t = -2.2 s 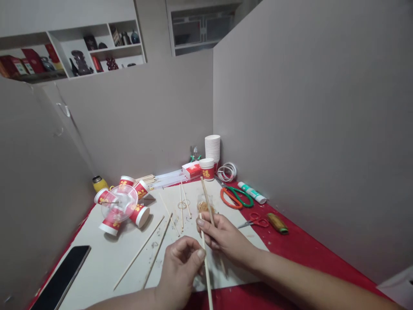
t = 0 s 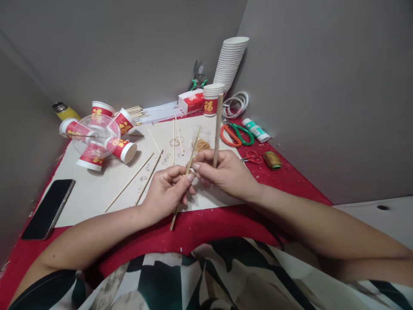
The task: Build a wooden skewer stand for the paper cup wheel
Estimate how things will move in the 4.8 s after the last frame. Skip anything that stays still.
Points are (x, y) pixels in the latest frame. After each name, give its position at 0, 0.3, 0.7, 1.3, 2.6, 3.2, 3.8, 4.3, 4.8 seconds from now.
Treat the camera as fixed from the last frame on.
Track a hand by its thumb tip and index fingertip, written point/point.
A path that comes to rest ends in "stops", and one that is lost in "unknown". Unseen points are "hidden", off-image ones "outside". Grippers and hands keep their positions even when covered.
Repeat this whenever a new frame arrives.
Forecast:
wooden chopstick: (185, 177) (185, 175) (185, 177) (185, 187) (173, 173) (173, 178) (128, 136) (147, 148) (143, 152)
wooden chopstick: (217, 145) (221, 145) (216, 146) (216, 144) (198, 150) (190, 168) (137, 135) (145, 140) (158, 143)
left hand: (197, 176)/(196, 182) (196, 171)/(197, 179) (196, 174)/(195, 182) (198, 173)/(203, 180) (184, 166)/(188, 155) (187, 161)/(184, 181) (133, 125)/(144, 126) (152, 141)/(157, 138) (153, 133)/(154, 144)
right hand: (191, 166)/(194, 172) (191, 162)/(191, 169) (191, 165)/(193, 172) (194, 157)/(198, 165) (197, 155)/(196, 164) (188, 172)/(187, 183) (203, 150)/(196, 154) (210, 138)/(205, 143) (221, 155)/(217, 157)

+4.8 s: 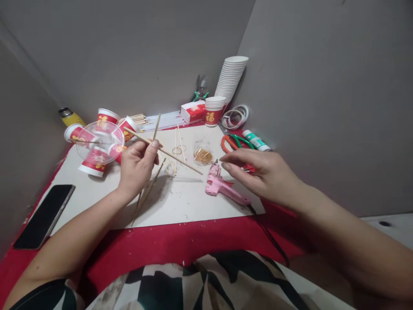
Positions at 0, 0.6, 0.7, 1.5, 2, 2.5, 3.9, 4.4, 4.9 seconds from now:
wooden chopstick: (148, 160) (145, 155) (144, 160) (164, 196) (163, 187) (164, 183) (155, 166) stops
wooden chopstick: (164, 152) (159, 147) (156, 148) (196, 196) (191, 180) (191, 176) (171, 164) stops
pink hot glue gun: (221, 186) (220, 184) (219, 184) (225, 127) (211, 159) (211, 160) (213, 175) (208, 175) (207, 173)
left hand: (159, 141)/(160, 152) (151, 136)/(153, 153) (153, 138)/(157, 147) (183, 164)/(189, 173) (178, 156)/(183, 164) (181, 164)/(177, 163) (164, 152)/(159, 160) (165, 155)/(165, 158) (166, 155)/(165, 156)
right hand: (226, 166)/(221, 167) (223, 190)/(221, 182) (224, 190)/(222, 180) (202, 143)/(202, 145) (187, 177)/(190, 174) (189, 176)/(192, 174) (193, 181)/(183, 172) stops

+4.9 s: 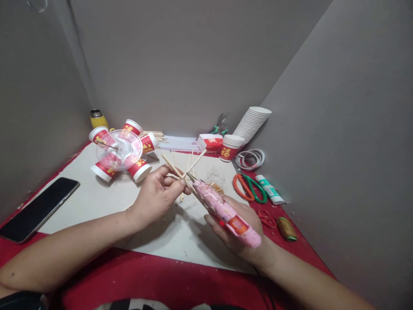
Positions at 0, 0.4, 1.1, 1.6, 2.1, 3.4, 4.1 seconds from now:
wooden chopstick: (173, 187) (174, 186) (174, 188) (174, 188) (174, 186) (151, 155) (166, 172)
wooden chopstick: (190, 189) (191, 188) (191, 189) (191, 190) (191, 188) (166, 154) (187, 172)
pink hot glue gun: (225, 212) (224, 213) (225, 212) (223, 214) (223, 214) (251, 189) (239, 208)
left hand: (187, 180)/(184, 180) (185, 179)/(182, 179) (186, 182)/(180, 179) (185, 181)/(181, 179) (186, 180)/(180, 178) (164, 149)/(157, 148) (178, 160)/(170, 154)
right hand: (206, 214)/(199, 204) (206, 215)/(199, 204) (207, 213)/(199, 200) (205, 214)/(202, 209) (206, 214)/(201, 206) (235, 196)/(246, 200) (237, 213)/(243, 206)

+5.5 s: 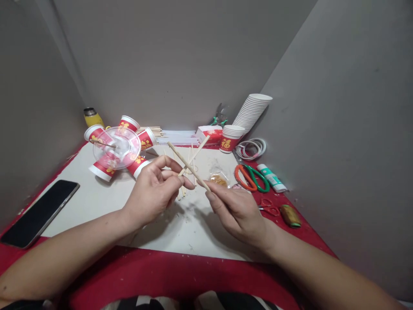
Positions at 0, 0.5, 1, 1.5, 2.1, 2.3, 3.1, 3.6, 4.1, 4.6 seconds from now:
wooden chopstick: (174, 179) (176, 180) (175, 179) (172, 183) (171, 181) (173, 182) (174, 178) (159, 160) (175, 182) (182, 189)
wooden chopstick: (206, 185) (206, 186) (203, 185) (197, 187) (199, 184) (200, 184) (197, 184) (173, 157) (193, 183) (197, 187)
left hand: (186, 179)/(179, 174) (184, 180)/(180, 175) (186, 180)/(179, 174) (188, 167)/(178, 171) (187, 165)/(184, 174) (189, 167)/(185, 179) (188, 165)/(185, 166) (168, 143)/(169, 144) (186, 176)/(186, 170) (191, 182)/(193, 174)
right hand: (208, 195)/(196, 183) (209, 196)/(193, 182) (208, 195)/(193, 189) (206, 197)/(195, 192) (208, 193)/(197, 191) (208, 194)/(197, 191) (205, 193)/(196, 190) (213, 178)/(206, 177) (199, 192)/(194, 192) (200, 195)/(195, 195)

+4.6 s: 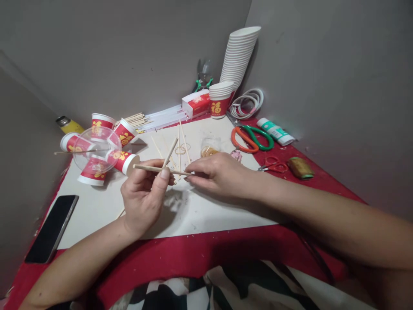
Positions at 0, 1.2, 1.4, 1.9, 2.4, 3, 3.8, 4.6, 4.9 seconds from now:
wooden chopstick: (157, 183) (161, 180) (163, 184) (163, 181) (165, 180) (175, 187) (178, 172) (169, 170) (165, 169)
wooden chopstick: (181, 173) (179, 173) (181, 174) (178, 173) (179, 172) (185, 182) (187, 170) (185, 170) (184, 168)
left hand: (167, 172)/(167, 163) (168, 166)/(168, 163) (168, 170)/(171, 166) (168, 169)/(171, 167) (175, 169)/(173, 164) (190, 184)/(177, 157) (168, 173)/(164, 145) (180, 170)/(173, 176) (171, 166)/(168, 173)
right hand: (189, 179)/(186, 179) (186, 180)/(183, 179) (185, 180)/(184, 183) (182, 179)/(182, 184) (187, 175)/(179, 165) (189, 175)/(192, 180) (192, 156)/(193, 163) (182, 176)/(179, 181) (183, 174)/(181, 183)

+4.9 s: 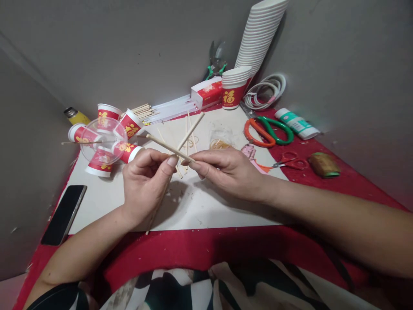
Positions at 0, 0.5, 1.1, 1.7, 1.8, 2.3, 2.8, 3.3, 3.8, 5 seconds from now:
wooden chopstick: (172, 161) (171, 170) (168, 172) (172, 170) (172, 171) (169, 175) (167, 172) (172, 166) (173, 166) (172, 169)
left hand: (178, 158)/(174, 165) (176, 157)/(172, 168) (177, 159)/(174, 157) (180, 163)/(180, 159) (179, 164)/(181, 159) (182, 169)/(183, 154) (178, 178)/(182, 155) (184, 176)/(184, 155) (179, 171)/(187, 159) (180, 176)/(186, 169)
right hand: (190, 167)/(187, 176) (188, 164)/(191, 177) (188, 162)/(182, 165) (189, 163)/(182, 164) (189, 163)/(182, 163) (189, 163)/(181, 160) (190, 165)/(185, 161) (194, 163)/(188, 159) (194, 161)/(187, 164) (192, 166)/(185, 165)

